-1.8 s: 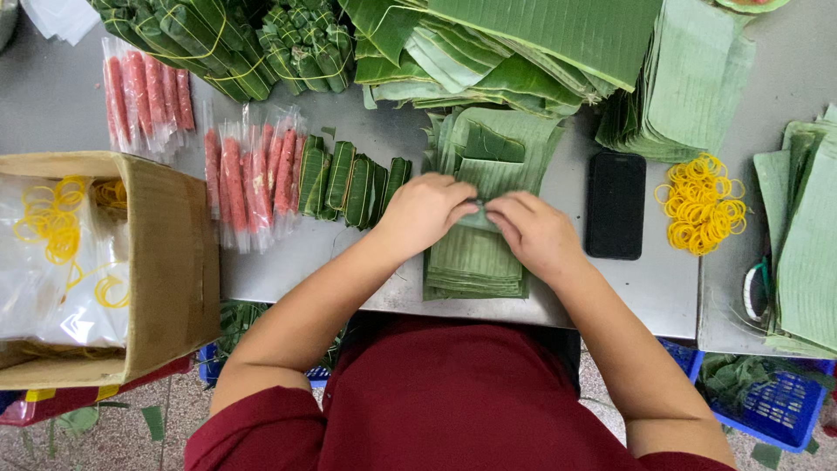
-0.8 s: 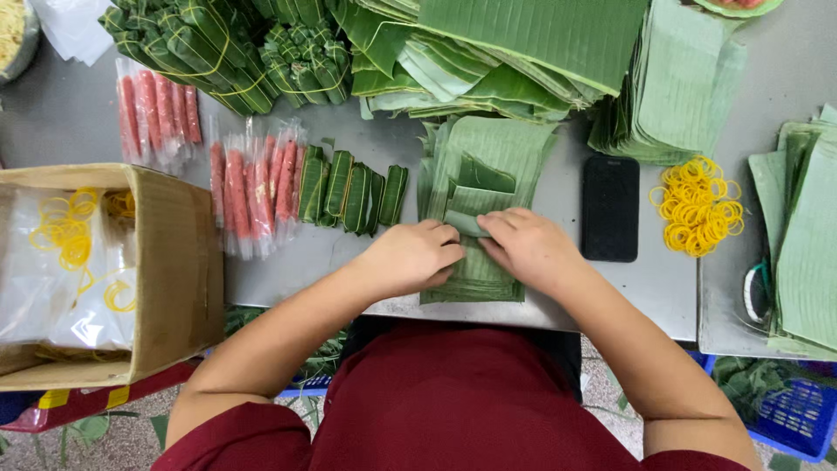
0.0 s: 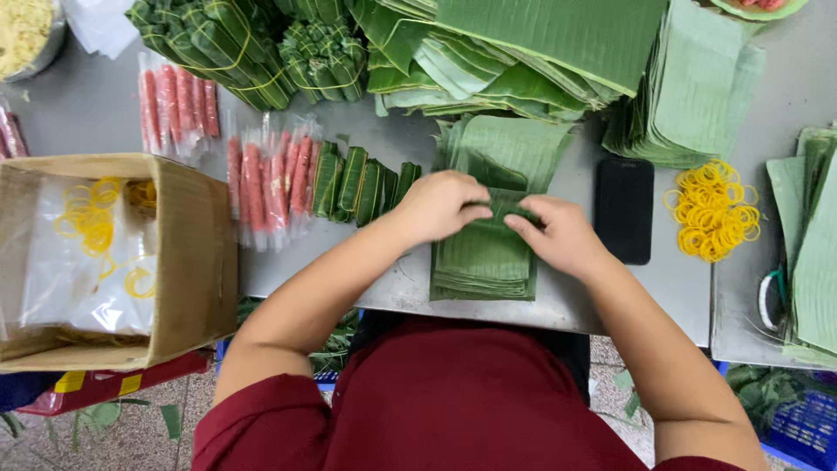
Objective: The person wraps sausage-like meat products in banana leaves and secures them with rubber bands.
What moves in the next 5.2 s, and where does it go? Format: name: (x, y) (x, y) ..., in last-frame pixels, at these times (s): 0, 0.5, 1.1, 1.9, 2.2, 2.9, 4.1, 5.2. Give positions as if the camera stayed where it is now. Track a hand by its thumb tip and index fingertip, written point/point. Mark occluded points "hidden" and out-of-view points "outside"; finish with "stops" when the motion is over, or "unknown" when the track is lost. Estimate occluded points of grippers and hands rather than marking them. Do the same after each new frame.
banana leaf wrapped roll: (500, 209) (489, 213) (488, 194) (498, 195) (490, 246) (506, 261) (536, 280) (493, 244)
left hand: (489, 216)/(485, 205) (483, 231)/(481, 209) (480, 203)/(480, 182) (505, 210)/(500, 161) (504, 258)/(512, 222) (483, 309)/(501, 197) (514, 309)/(558, 238) (478, 282)/(522, 198)
right hand: (506, 227)/(515, 215) (497, 237)/(501, 214) (493, 204)/(498, 181) (527, 216)/(550, 159) (510, 239)/(497, 192) (507, 302)/(511, 234) (553, 249)/(534, 243) (539, 230)/(529, 232)

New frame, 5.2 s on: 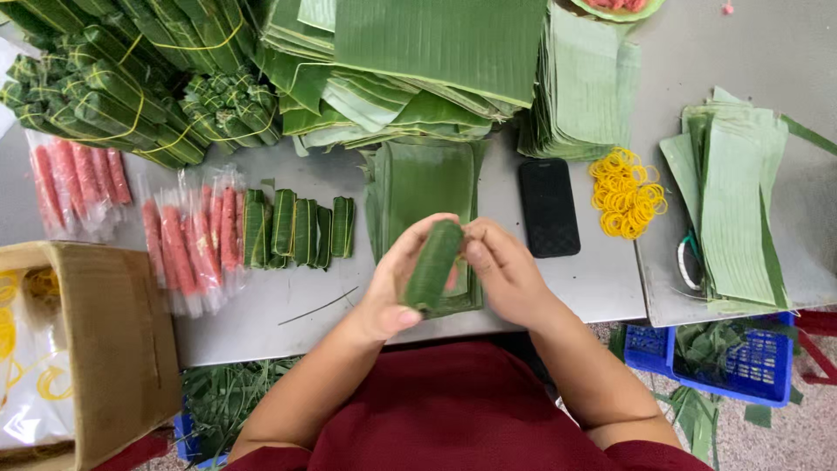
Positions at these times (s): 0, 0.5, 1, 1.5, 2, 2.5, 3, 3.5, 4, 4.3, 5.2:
banana leaf wrapped roll: (433, 267) (423, 255) (426, 282) (440, 264) (334, 280) (273, 239) hidden hidden hidden hidden hidden
large green banana leaf: (438, 42) (438, 42) (438, 42) (438, 42) (438, 42) (432, 40) (436, 105) (506, 99) (414, 101) (399, 244) (383, 245)
torn banana leaf strips: hidden hidden hidden hidden hidden hidden hidden (180, 145) (182, 117) (332, 285) (158, 231)
yellow rubber band: (455, 235) (415, 270) (423, 287) (427, 269) (331, 280) hidden hidden hidden hidden hidden hidden
left hand: (418, 312)/(452, 217) (417, 310)/(423, 210) (455, 298)/(402, 238) (470, 309)/(433, 207) (351, 331)/(331, 240) (287, 278)/(276, 228) (354, 154)/(380, 136) (208, 153)/(235, 140) (251, 141)/(253, 129) (374, 205)/(368, 183) (221, 227)/(240, 225)
right hand: (475, 244)/(468, 246) (433, 307)/(446, 308) (495, 257)/(455, 220) (459, 292)/(433, 248) (415, 239)/(411, 243) (411, 74)/(432, 50) (537, 171)/(575, 128) (541, 160)/(530, 160) (582, 219)/(571, 243) (774, 307)/(769, 326) (444, 248)/(461, 268)

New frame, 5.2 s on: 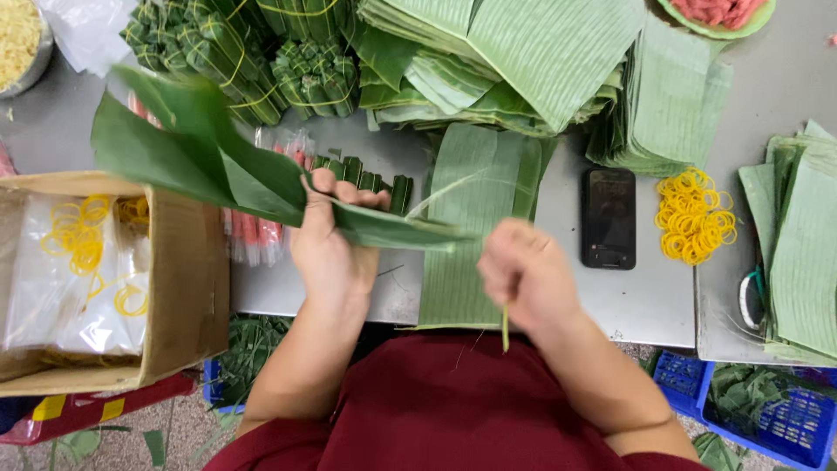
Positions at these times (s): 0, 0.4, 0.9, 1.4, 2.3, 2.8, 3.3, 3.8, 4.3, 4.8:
pink sausage in plastic sleeve: hidden hidden hidden hidden (259, 188) (453, 233) (476, 250) (477, 240) (476, 224) hidden
large green banana leaf: (477, 225) (477, 225) (477, 225) (477, 225) (477, 225) (477, 225) (477, 225) (477, 225) (477, 225) (482, 208)
torn banana leaf strips: (255, 177) (199, 169) (478, 246) (462, 283) (476, 220) (477, 224) (482, 226) (482, 214) (478, 210) hidden
left hand: (309, 183)/(326, 185) (285, 191)/(269, 142) (467, 273)/(493, 266) (473, 237)/(488, 238) (292, 198)/(274, 198) (444, 229)/(450, 224) (460, 247)/(447, 247) (472, 249)/(470, 239) (458, 313)/(459, 281) (467, 267)/(463, 258)
right hand: (505, 242)/(518, 265) (684, 197)/(648, 218) (487, 184)/(480, 158) (493, 364)/(456, 301) (463, 269)/(449, 241) (492, 251)/(479, 258) (496, 253)/(501, 248) (483, 258)/(483, 239) (485, 242)/(482, 218) (487, 267)/(481, 254)

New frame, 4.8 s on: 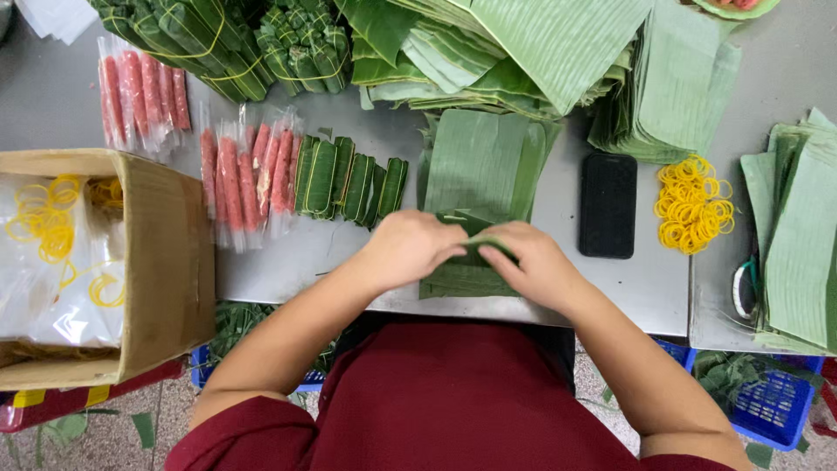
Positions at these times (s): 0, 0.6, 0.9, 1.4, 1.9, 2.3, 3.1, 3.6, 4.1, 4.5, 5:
large green banana leaf: (476, 196) (475, 181) (480, 170) (480, 155) (476, 146) (476, 140) hidden hidden hidden hidden hidden
banana leaf wrapped roll: (471, 238) (461, 235) (465, 227) (461, 201) (456, 185) (455, 168) (478, 253) (505, 262) (494, 276) (504, 269) (512, 263)
left hand: (458, 252)/(454, 243) (456, 247)/(453, 228) (452, 244)/(451, 226) (454, 210)/(453, 191) (449, 204)/(448, 179) (451, 194)/(447, 155) (472, 262)/(490, 227) (479, 323)/(492, 190) (483, 295)/(508, 222) (489, 264)/(523, 269) (489, 287)/(526, 231)
right hand: (480, 253)/(473, 239) (467, 250)/(471, 234) (470, 247)/(467, 222) (470, 215)/(472, 190) (469, 203)/(465, 174) (465, 191)/(463, 153) (491, 300)/(477, 248) (500, 302)/(505, 229) (480, 304)/(479, 264) (484, 271)/(484, 249) (531, 242)/(517, 229)

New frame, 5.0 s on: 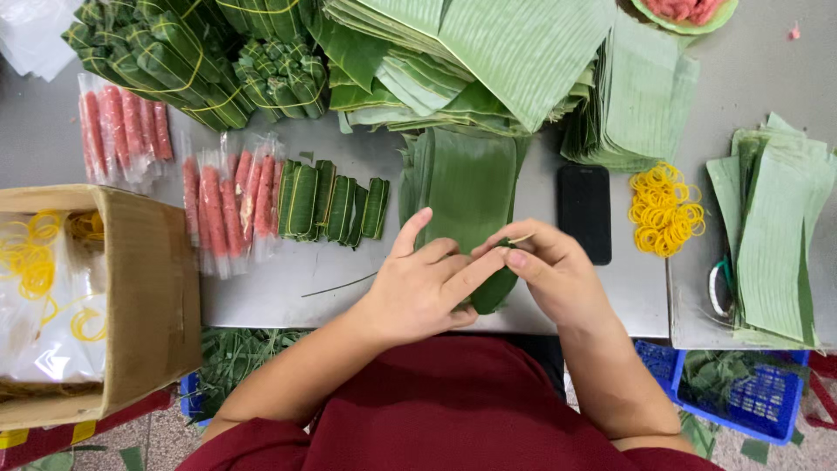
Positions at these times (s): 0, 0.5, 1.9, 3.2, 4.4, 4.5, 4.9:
banana leaf wrapped roll: (494, 277) (525, 292) (440, 228) (426, 311) hidden hidden hidden
large pale banana leaf: (526, 52) (526, 52) (526, 52) (526, 52) (519, 64) (553, 34) (444, 156)
yellow rubber band: hidden hidden (437, 236) (421, 309) hidden hidden hidden
left hand: (474, 302)/(505, 247) (521, 331)/(523, 244) (446, 282)/(427, 187) (407, 368)/(433, 261) (154, 118)/(184, 86) (75, 133)/(104, 90) (366, 147)/(405, 127)
right hand: (512, 256)/(499, 244) (570, 229)/(558, 233) (452, 284)/(462, 283) (458, 256)/(437, 263) (558, 165)/(535, 146) (628, 137)/(624, 111) (502, 263)/(478, 254)

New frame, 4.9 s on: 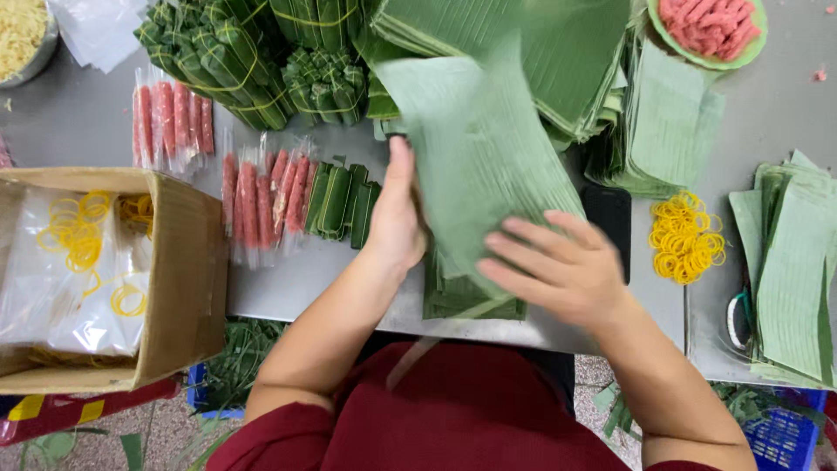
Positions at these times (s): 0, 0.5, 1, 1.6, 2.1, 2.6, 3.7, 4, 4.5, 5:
large pale banana leaf: (477, 164) (451, 132) (270, 174) (395, 84) outside (814, 266) stops
narrow pale banana leaf strip: hidden hidden hidden hidden (560, 164) (383, 114) (393, 163) (386, 159) (405, 162) (351, 157)
large dark green banana leaf: (536, 46) (536, 46) (536, 46) (536, 46) (536, 46) (536, 46) (515, 23) (508, 23) (482, 103) (548, 65)
left hand: (401, 152)/(438, 135) (425, 177)/(428, 155) (275, 133)/(310, 107) (397, 128)/(396, 102) (539, 228)/(533, 166) (411, 171)/(417, 116) (401, 166)/(419, 141) (383, 147)/(408, 132) (379, 116)/(434, 113) (294, 97)/(309, 97)
right hand: (523, 272)/(501, 261) (561, 238)/(560, 225) (709, 260)/(684, 277) (585, 372)/(582, 352) outside (735, 178)/(744, 164) (534, 85)/(539, 83) (577, 41)/(573, 37) (560, 175)/(547, 166) (643, 88)/(619, 61)

